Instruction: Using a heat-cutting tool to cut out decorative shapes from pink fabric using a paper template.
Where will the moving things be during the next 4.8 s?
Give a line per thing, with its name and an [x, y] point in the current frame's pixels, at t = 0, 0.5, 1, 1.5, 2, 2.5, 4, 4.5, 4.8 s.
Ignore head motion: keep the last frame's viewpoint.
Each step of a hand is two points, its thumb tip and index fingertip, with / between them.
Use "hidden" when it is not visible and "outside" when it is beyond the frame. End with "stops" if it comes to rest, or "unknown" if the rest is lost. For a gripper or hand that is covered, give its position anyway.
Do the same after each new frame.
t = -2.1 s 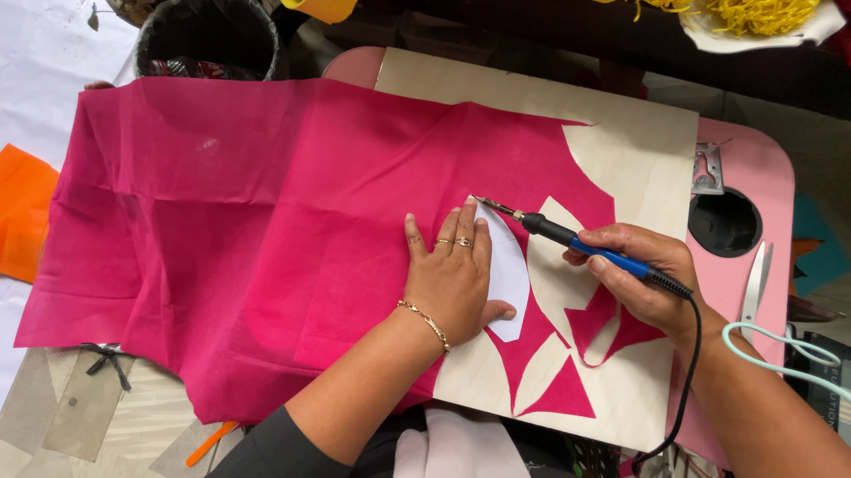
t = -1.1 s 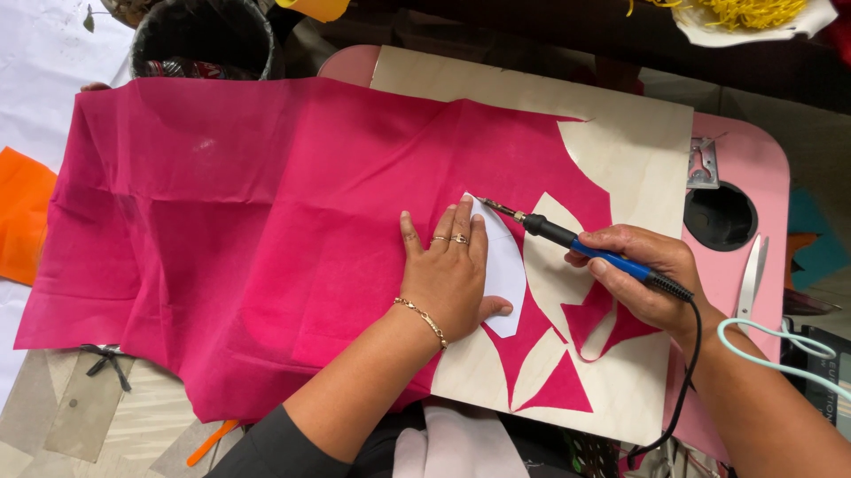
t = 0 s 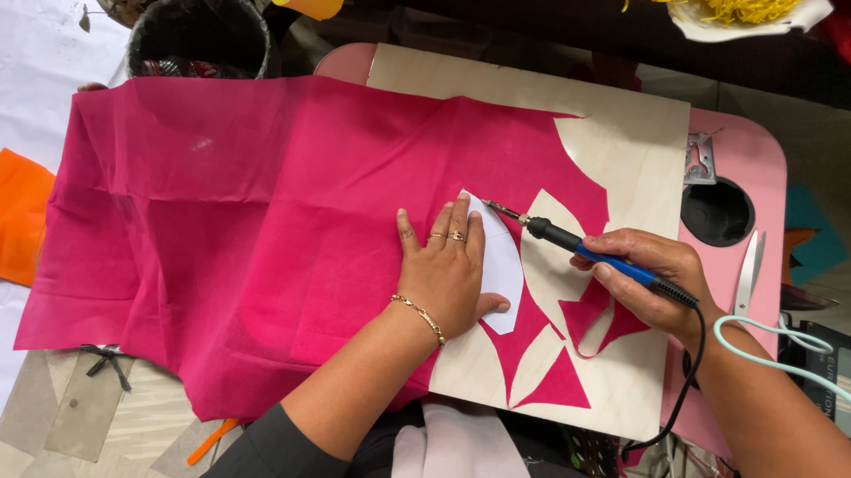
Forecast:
blue and black soldering iron: [586, 250] [589, 257] [590, 257] [595, 261] [597, 270] [598, 277] [591, 299] stops
left hand: [510, 305]/[473, 211] [509, 305]/[475, 207] [508, 306]/[474, 201] [509, 306]/[475, 201] [510, 306]/[479, 204] [510, 306]/[481, 207] [511, 304]/[492, 214] stops
right hand: [598, 271]/[583, 248] [600, 278]/[584, 254] [601, 278]/[586, 255] [606, 282]/[593, 261] [606, 291]/[594, 269] [607, 299]/[597, 278] [595, 328]/[595, 300] [599, 311]/[594, 292] [600, 316]/[595, 294]

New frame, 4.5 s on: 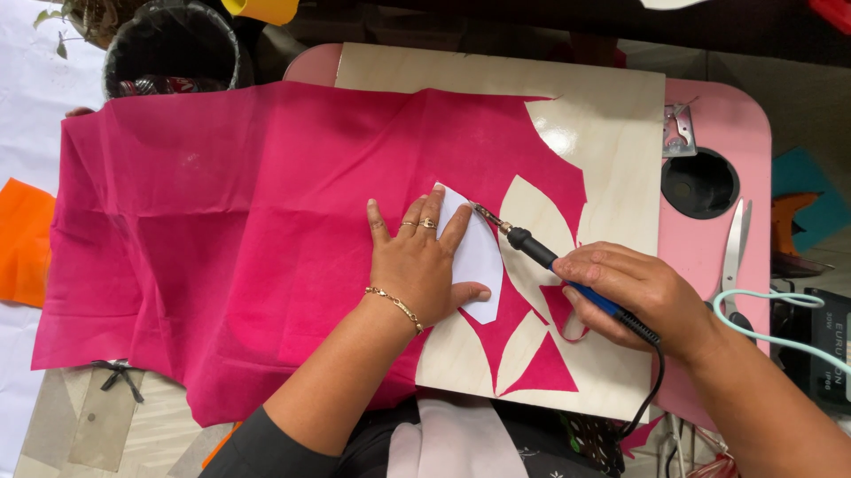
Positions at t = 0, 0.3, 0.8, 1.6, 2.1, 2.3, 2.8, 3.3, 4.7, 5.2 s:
blue and black soldering iron: [562, 272] [563, 275] [568, 284] [565, 295] [567, 301] [568, 303] [568, 308] [570, 313] [569, 327] [570, 330]
left hand: [492, 293]/[467, 203] [492, 293]/[466, 204] [491, 291]/[465, 205] [491, 289]/[468, 210] [492, 289]/[475, 216] [491, 289]/[474, 216] [488, 291]/[475, 219] [488, 290]/[479, 222] [488, 290]/[485, 234] [488, 290]/[487, 236]
right hand: [570, 293]/[563, 274] [572, 298]/[565, 277] [574, 312]/[571, 286] [567, 323]/[567, 298] [567, 324]/[569, 305] [567, 323]/[567, 307] [567, 327]/[565, 310] [570, 332]/[566, 315] [569, 341]/[568, 327] [569, 345]/[567, 330]

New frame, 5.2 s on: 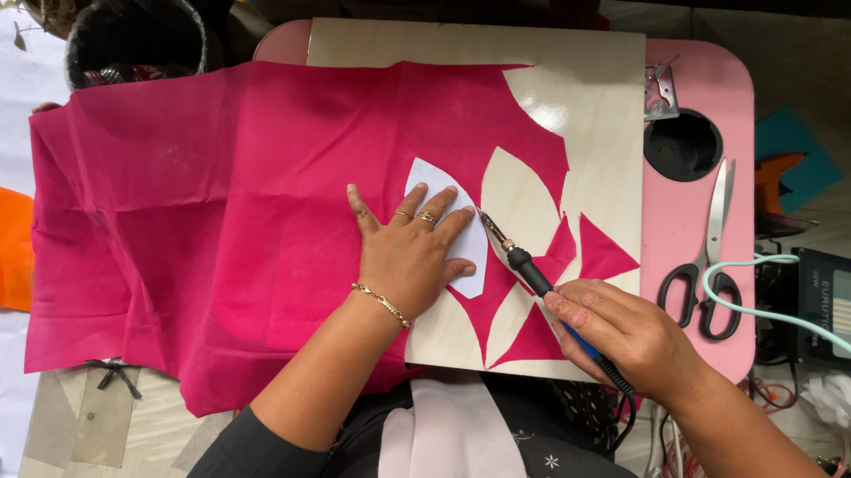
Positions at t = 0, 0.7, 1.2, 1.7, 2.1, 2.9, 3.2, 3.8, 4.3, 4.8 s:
blue and black soldering iron: [552, 299] [553, 306] [554, 309] [553, 314] [553, 318] [553, 327] [553, 330] [563, 347] [578, 339] [557, 310]
pink fabric sheet: [278, 223] [278, 223] [278, 223] [278, 223] [278, 223] [278, 223] [278, 223] [278, 223] [277, 223] [266, 209]
white petal-shaped paper template: [447, 227] [447, 227] [447, 227] [447, 227] [447, 228] [447, 228] [447, 228] [446, 228] [445, 225] [441, 191]
left hand: [472, 266]/[469, 211] [471, 267]/[469, 211] [471, 267]/[472, 218] [479, 277]/[473, 217] [481, 278]/[473, 218] [481, 278]/[472, 218] [481, 278]/[472, 219] [480, 279]/[472, 224] [477, 272]/[471, 221] [476, 231]/[465, 185]
right hand: [552, 314]/[548, 298] [553, 322]/[551, 306] [555, 324]/[552, 311] [555, 330]/[551, 317] [555, 338]/[551, 322] [556, 346]/[549, 329] [557, 349]/[552, 333] [569, 381]/[567, 369] [579, 369]/[580, 355] [555, 339]/[557, 323]

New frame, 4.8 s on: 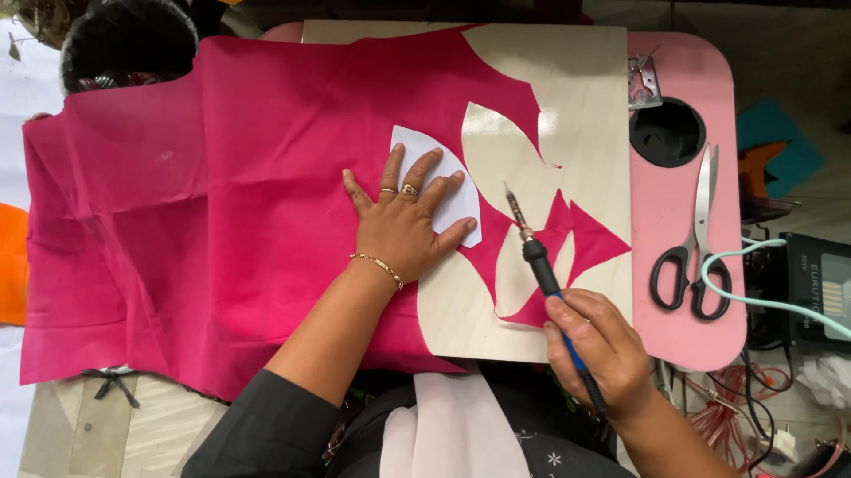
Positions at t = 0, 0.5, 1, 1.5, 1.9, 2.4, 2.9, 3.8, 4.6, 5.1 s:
blue and black soldering iron: [552, 292] [527, 279] [525, 278] [524, 281] [523, 285] [522, 290] [521, 295] [518, 302] [512, 314] [510, 318]
left hand: [471, 222]/[458, 178] [471, 223]/[458, 178] [470, 223]/[459, 178] [470, 223]/[458, 178] [471, 222]/[459, 177] [471, 221]/[459, 178] [471, 221]/[459, 178] [473, 222]/[470, 198] stops
right hand: [551, 321]/[552, 305] [529, 306]/[526, 286] [527, 302]/[524, 284] [525, 305]/[522, 288] [524, 308]/[520, 291] [523, 313]/[520, 295] [520, 320]/[517, 302] [516, 324]/[510, 306] [510, 332]/[507, 314] [509, 337]/[501, 317]

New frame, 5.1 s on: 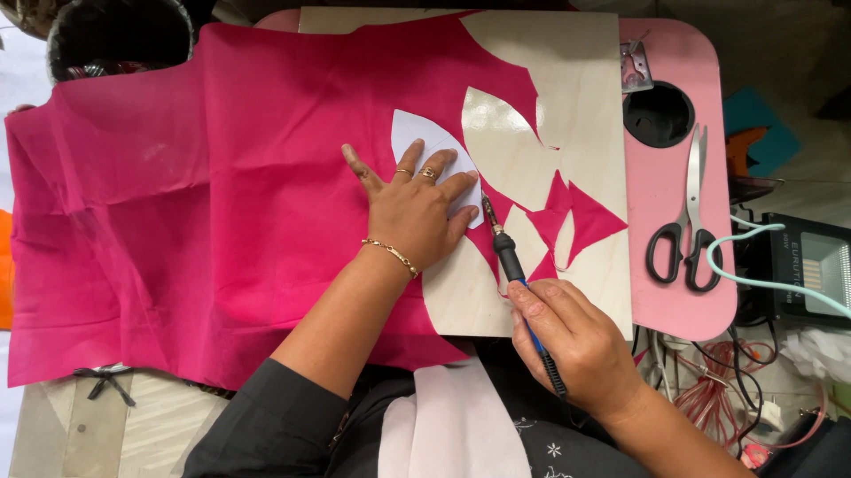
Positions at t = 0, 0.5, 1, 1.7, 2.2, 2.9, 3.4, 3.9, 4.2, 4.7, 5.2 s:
right hand: [519, 307]/[512, 287] [519, 315]/[511, 292] [519, 319]/[513, 297] [519, 325]/[513, 303] [517, 312]/[508, 291] [516, 314]/[509, 291] [516, 309]/[508, 289] [516, 315]/[508, 293] [515, 318]/[508, 298] [516, 319]/[511, 298] [514, 301]/[506, 278]

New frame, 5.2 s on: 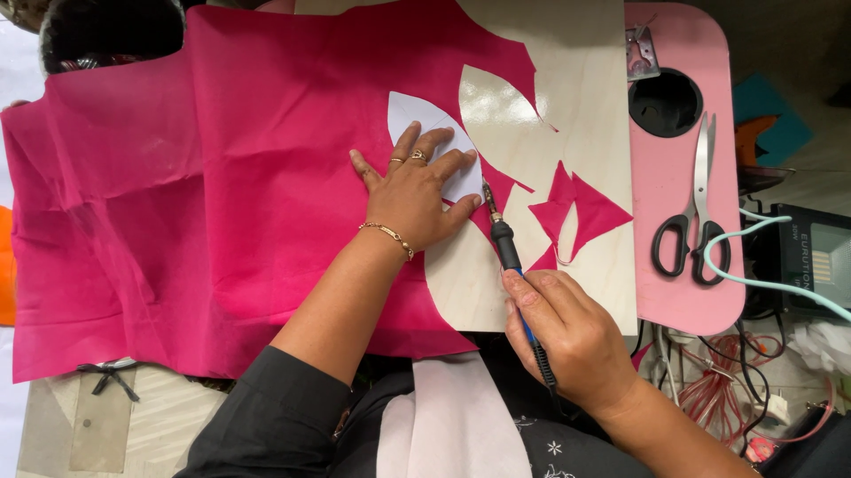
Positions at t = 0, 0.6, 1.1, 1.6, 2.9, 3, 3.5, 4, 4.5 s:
blue and black soldering iron: [515, 276] [518, 298] [519, 303] [518, 306] [612, 267] [628, 251] [619, 161] [628, 74] [681, 34]
right hand: [516, 296]/[508, 273] [517, 321]/[512, 299] [517, 325]/[513, 302] [517, 330]/[512, 306] [626, 293]/[619, 260] [640, 271]/[632, 240] [658, 125]/[631, 151] [623, 81]/[627, 75] outside/[693, 23]

